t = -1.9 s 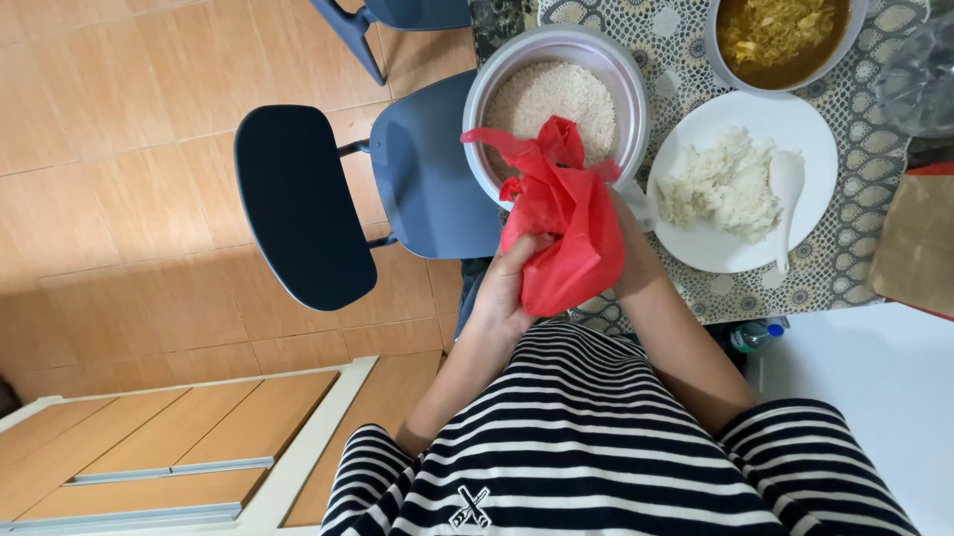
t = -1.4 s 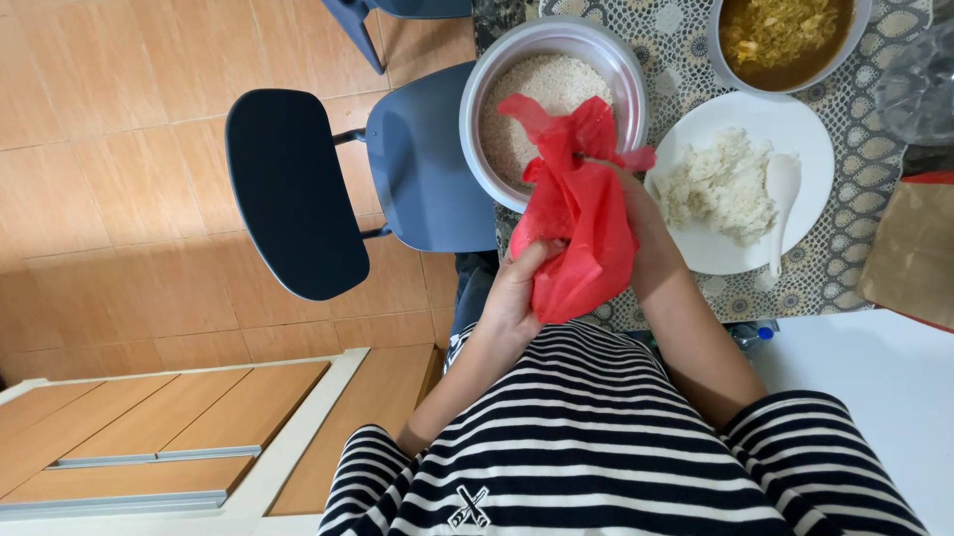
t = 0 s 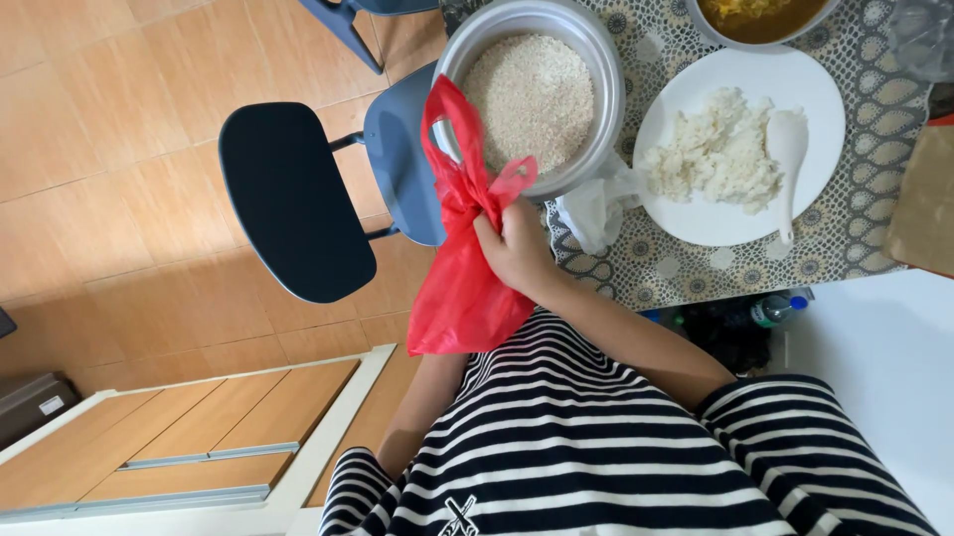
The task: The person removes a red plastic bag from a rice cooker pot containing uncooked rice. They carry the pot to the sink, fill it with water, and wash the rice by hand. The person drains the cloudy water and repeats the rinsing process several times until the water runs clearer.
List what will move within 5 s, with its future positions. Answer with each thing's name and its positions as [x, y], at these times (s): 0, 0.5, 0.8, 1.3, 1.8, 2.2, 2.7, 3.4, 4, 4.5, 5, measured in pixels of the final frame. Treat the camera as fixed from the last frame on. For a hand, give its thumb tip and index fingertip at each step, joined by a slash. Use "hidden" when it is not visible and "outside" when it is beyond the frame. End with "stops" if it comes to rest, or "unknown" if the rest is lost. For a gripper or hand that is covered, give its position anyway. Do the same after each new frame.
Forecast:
red plastic bag: [468, 253] [482, 223] [484, 230] [478, 231] [490, 233] [481, 246] [480, 304] [582, 293] [588, 337] [594, 349] [565, 298]
left hand: [474, 241]/[486, 218] [475, 232]/[489, 208] [473, 230]/[487, 208] [449, 280]/[463, 259] [477, 227]/[493, 209] [477, 238]/[494, 222] [499, 271]/[509, 232] [549, 303]/[553, 261] [609, 368]/[570, 308] [596, 338]/[574, 297] [537, 313]/[545, 302]
right hand: [479, 216]/[487, 213] [504, 177]/[501, 167] [518, 159]/[495, 154] [507, 157]/[482, 153] [513, 171]/[499, 162] [492, 224]/[475, 218] [502, 333]/[484, 325] [594, 303]/[585, 298] [585, 364]/[577, 353] [592, 404]/[582, 381] [649, 279]/[645, 266]

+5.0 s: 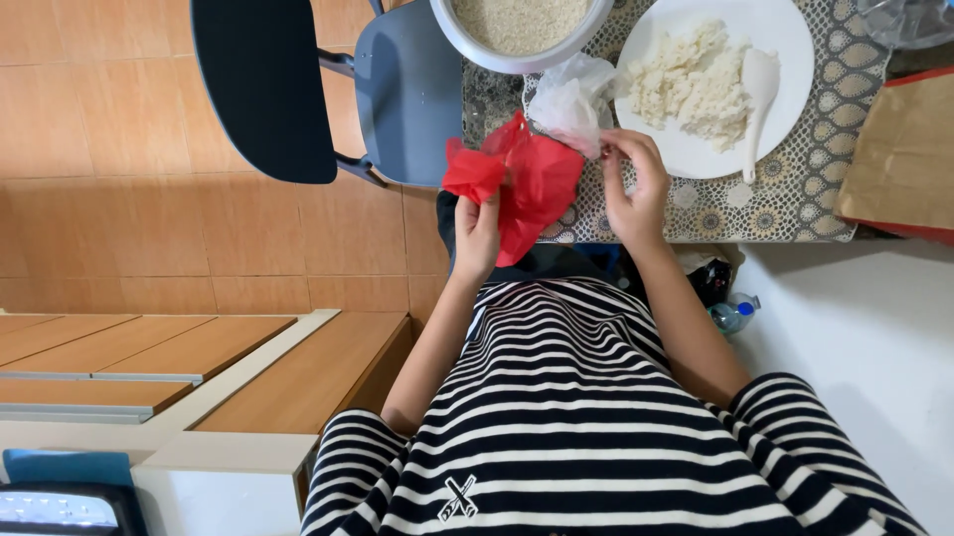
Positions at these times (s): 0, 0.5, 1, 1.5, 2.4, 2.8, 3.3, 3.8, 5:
red plastic bag: [522, 179] [518, 172] [629, 166] [704, 220] [697, 234] [809, 206] outside hidden outside
translucent white plastic bag: [572, 101] [555, 112] [679, 219] [681, 228] [670, 221] [782, 196] outside hidden outside
left hand: [491, 189]/[501, 181] [492, 162]/[507, 161] [654, 161]/[658, 185] [761, 193]/[756, 198] [711, 196]/[729, 207] [769, 162]/[779, 153] outside outside outside
right hand: [607, 154]/[606, 134] [555, 137]/[564, 77] [645, 243]/[647, 189] [706, 251]/[735, 216] [712, 234]/[786, 203] [903, 177]/outside outside unknown

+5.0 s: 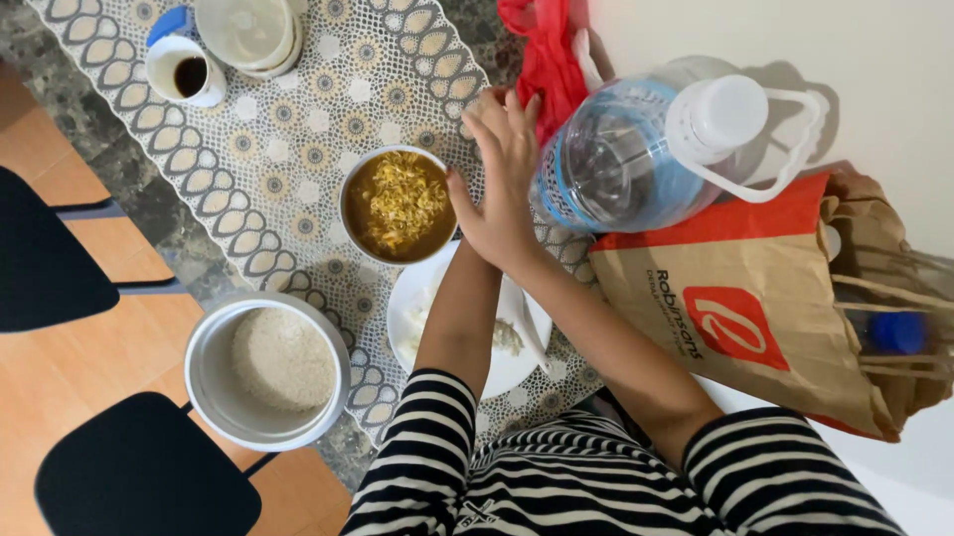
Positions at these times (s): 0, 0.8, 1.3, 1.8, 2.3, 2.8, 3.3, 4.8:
metal rice cooker pot with rice: [268, 371] [268, 371] [274, 350] [259, 456] outside outside outside outside
left hand: [555, 96]/[518, 80] [331, 384]/[323, 364] [260, 402]/[234, 397] [262, 515]/[236, 501] outside outside outside outside
right hand: [452, 171]/[471, 111] [396, 333]/[389, 327] [330, 346]/[327, 307] [323, 446]/[308, 403] outside outside outside outside

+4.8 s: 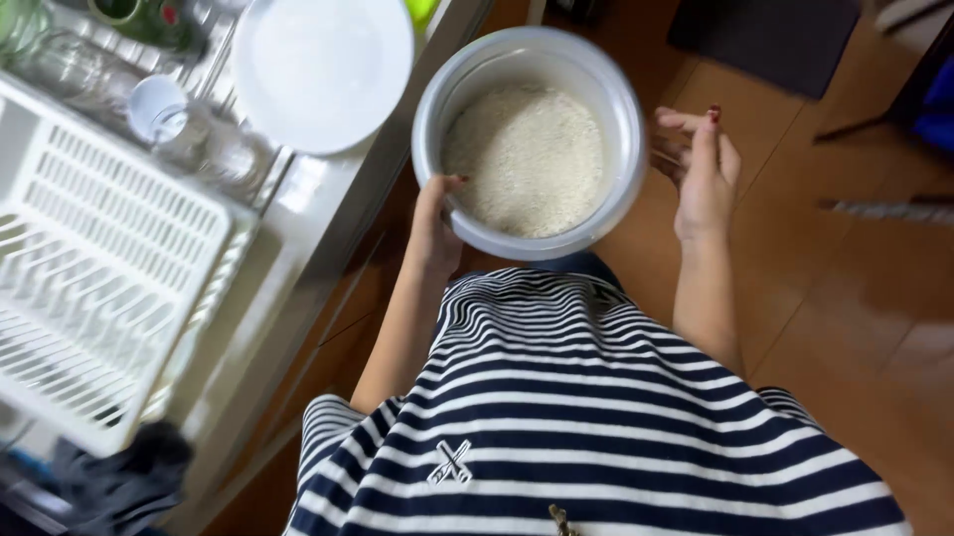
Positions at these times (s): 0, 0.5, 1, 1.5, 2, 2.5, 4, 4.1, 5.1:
metal rice cooker pot with rice: [529, 144] outside outside outside outside outside outside stops
left hand: [445, 188]/[459, 185] [441, 12]/[457, 11] outside outside outside outside outside stops
right hand: [710, 123]/[668, 128] outside unknown

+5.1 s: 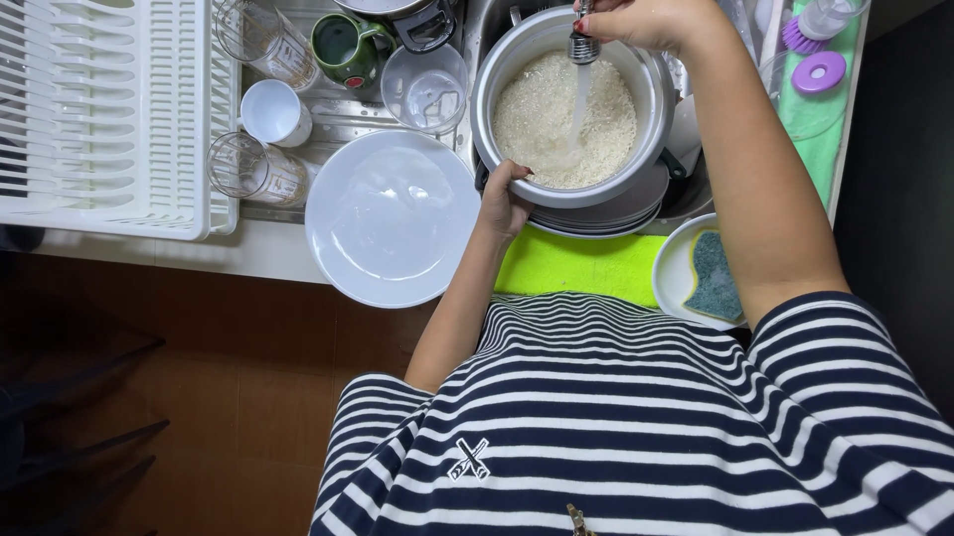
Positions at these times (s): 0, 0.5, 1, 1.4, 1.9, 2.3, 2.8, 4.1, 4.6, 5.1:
chrome faucet with flexible spout: [583, 42] [558, 38] [568, 38] [586, 33] [594, 31] [586, 41] [572, 46] [579, 19] stops
right hand: [579, 25]/[580, 28] [564, 22]/[564, 23] [570, 22]/[574, 21] [585, 17]/[596, 13] [593, 19]/[605, 18] [586, 27]/[590, 21] [575, 32]/[576, 27] unknown

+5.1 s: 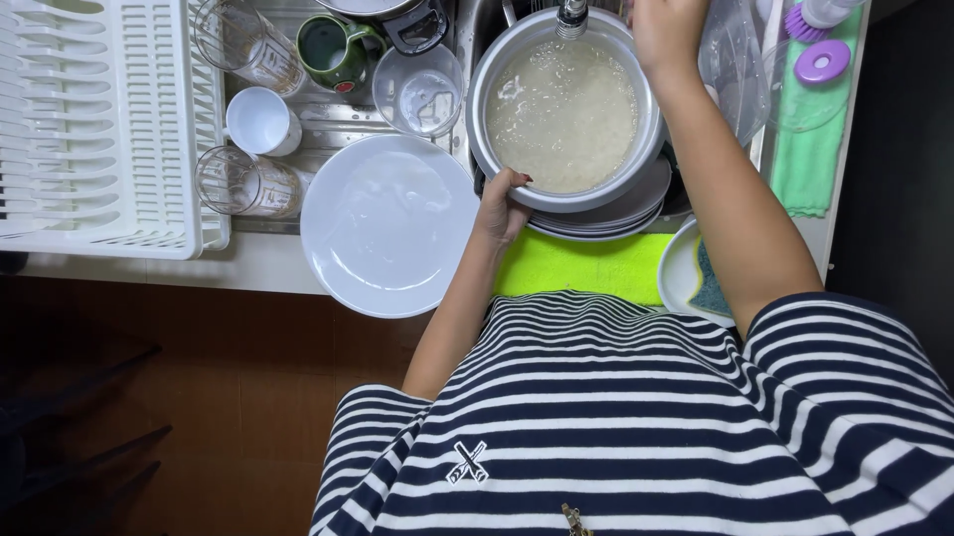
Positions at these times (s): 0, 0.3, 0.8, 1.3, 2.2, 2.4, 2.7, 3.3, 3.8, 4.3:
metal rice cooker pot with rice: [565, 109] [575, 114] [571, 114] [576, 113] [573, 116] [574, 116] [573, 116] [579, 124] [574, 121] [569, 114]
right hand: outside [556, 125]/[559, 63] [539, 181]/[518, 122] [571, 129]/[571, 122] [545, 170]/[532, 167] [541, 132]/[562, 132] [567, 122]/[577, 81] [564, 189]/[551, 169] [563, 118]/[570, 110] [540, 168]/[519, 126]

